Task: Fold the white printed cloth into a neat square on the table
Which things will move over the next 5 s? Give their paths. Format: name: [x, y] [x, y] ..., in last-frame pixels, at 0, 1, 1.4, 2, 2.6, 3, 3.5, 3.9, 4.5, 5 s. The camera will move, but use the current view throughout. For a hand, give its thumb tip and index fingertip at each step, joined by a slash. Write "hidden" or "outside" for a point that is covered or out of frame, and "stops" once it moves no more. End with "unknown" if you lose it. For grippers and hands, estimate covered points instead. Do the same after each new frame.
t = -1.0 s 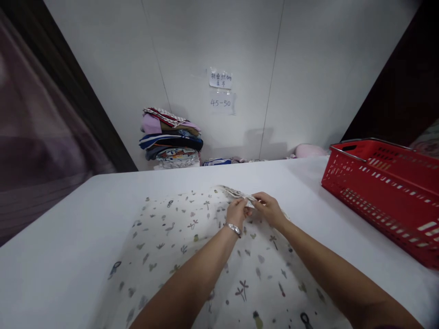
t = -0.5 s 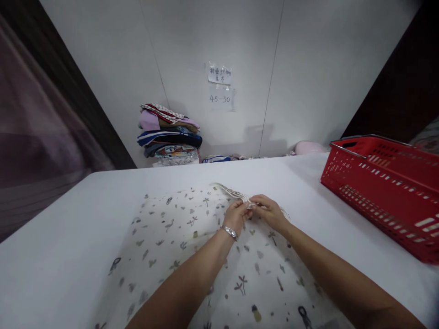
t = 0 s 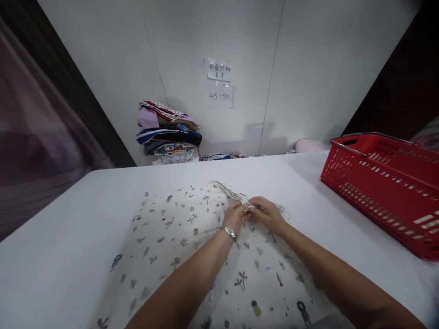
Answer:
white printed cloth: [216, 252] [217, 237] stops
left hand: [250, 204]/[244, 205] [202, 190]/[204, 187] [200, 194]/[204, 192] [205, 183]/[205, 184] [206, 184]/[207, 184] [210, 185]/[207, 184] [209, 184]/[207, 185] [213, 183]/[211, 184] [219, 183]/[220, 182] [219, 183]/[218, 183]
right hand: [253, 208]/[249, 204] [258, 174]/[259, 173] [260, 179]/[262, 179] [261, 178]/[262, 177] [259, 178]/[259, 173] [257, 173]/[259, 170] [257, 175]/[259, 171] [258, 174]/[259, 171] [238, 180]/[236, 179] [237, 180]/[236, 181]

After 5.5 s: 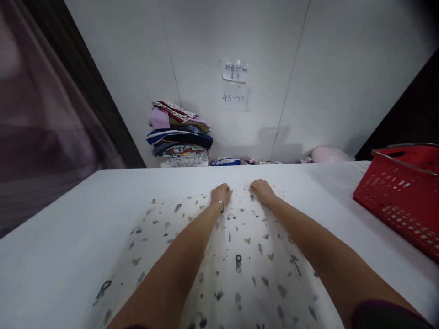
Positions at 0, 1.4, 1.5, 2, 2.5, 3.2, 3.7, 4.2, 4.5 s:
left hand: [230, 191]/[229, 192] [173, 206]/[170, 200] [165, 205]/[159, 199] [162, 203]/[165, 195] [198, 202]/[202, 198] [197, 203]/[201, 198] [198, 202]/[202, 202] [201, 205]/[201, 207] [200, 208]/[201, 210]
right hand: [251, 189]/[250, 190] [245, 205]/[246, 194] [245, 206]/[245, 194] [244, 204]/[245, 194] [227, 197]/[222, 196] [228, 196]/[225, 195] [226, 197]/[224, 198] [226, 199]/[224, 200] [226, 200]/[225, 203]

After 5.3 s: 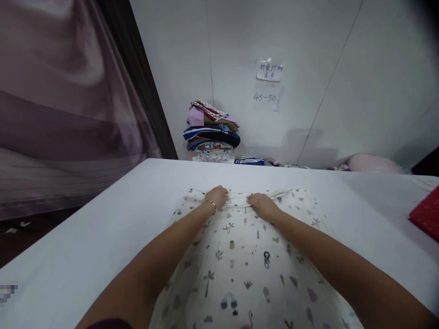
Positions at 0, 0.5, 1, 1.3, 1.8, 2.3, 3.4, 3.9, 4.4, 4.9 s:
white printed cloth: [248, 254] [247, 253] [247, 252] [248, 252] [248, 251] [248, 251] [251, 269] [238, 275] [231, 290] [227, 282]
left hand: [227, 196]/[228, 196] [228, 196]/[229, 196] [228, 188]/[227, 189] [228, 187]/[228, 188] [229, 192]/[225, 190] [223, 186]/[216, 192] outside/[126, 312] unknown
right hand: [252, 205]/[246, 204] [252, 206]/[247, 204] [250, 196]/[246, 196] [248, 196]/[245, 192] [247, 194]/[251, 190] [269, 189]/[273, 192] outside/[392, 299] outside outside outside

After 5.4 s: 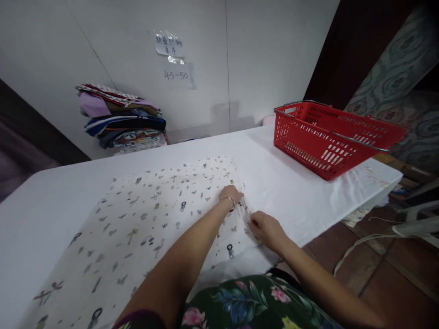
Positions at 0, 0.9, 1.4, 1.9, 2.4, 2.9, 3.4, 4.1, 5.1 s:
right hand: [252, 224]/[253, 227] [255, 220]/[255, 222] [254, 222]/[256, 221] [254, 221]/[256, 223] [253, 223]/[256, 226] [251, 232]/[255, 233] [251, 233]/[259, 238] [243, 179]/[242, 176] [233, 161]/[230, 157]

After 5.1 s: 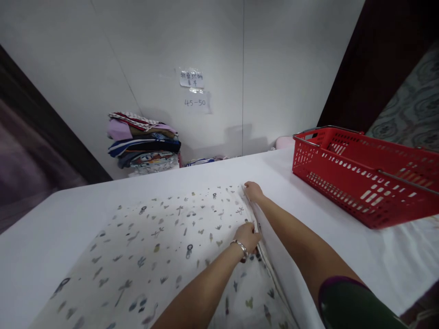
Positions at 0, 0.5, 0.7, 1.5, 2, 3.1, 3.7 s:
left hand: [257, 237]/[257, 238] [258, 237]/[259, 239] [258, 238]/[259, 239] [257, 234]/[257, 235] [257, 235]/[257, 235] [264, 248]/[264, 245] [269, 263]/[272, 250]

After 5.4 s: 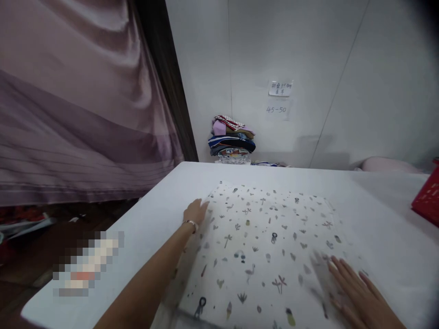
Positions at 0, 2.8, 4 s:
white printed cloth: [259, 239] [259, 227] [254, 229]
left hand: [206, 203]/[202, 201] [184, 246]/[180, 249] [367, 314]/[367, 306]
right hand: [331, 289]/[325, 257] [375, 280]/[372, 265] [396, 301]/[384, 284]

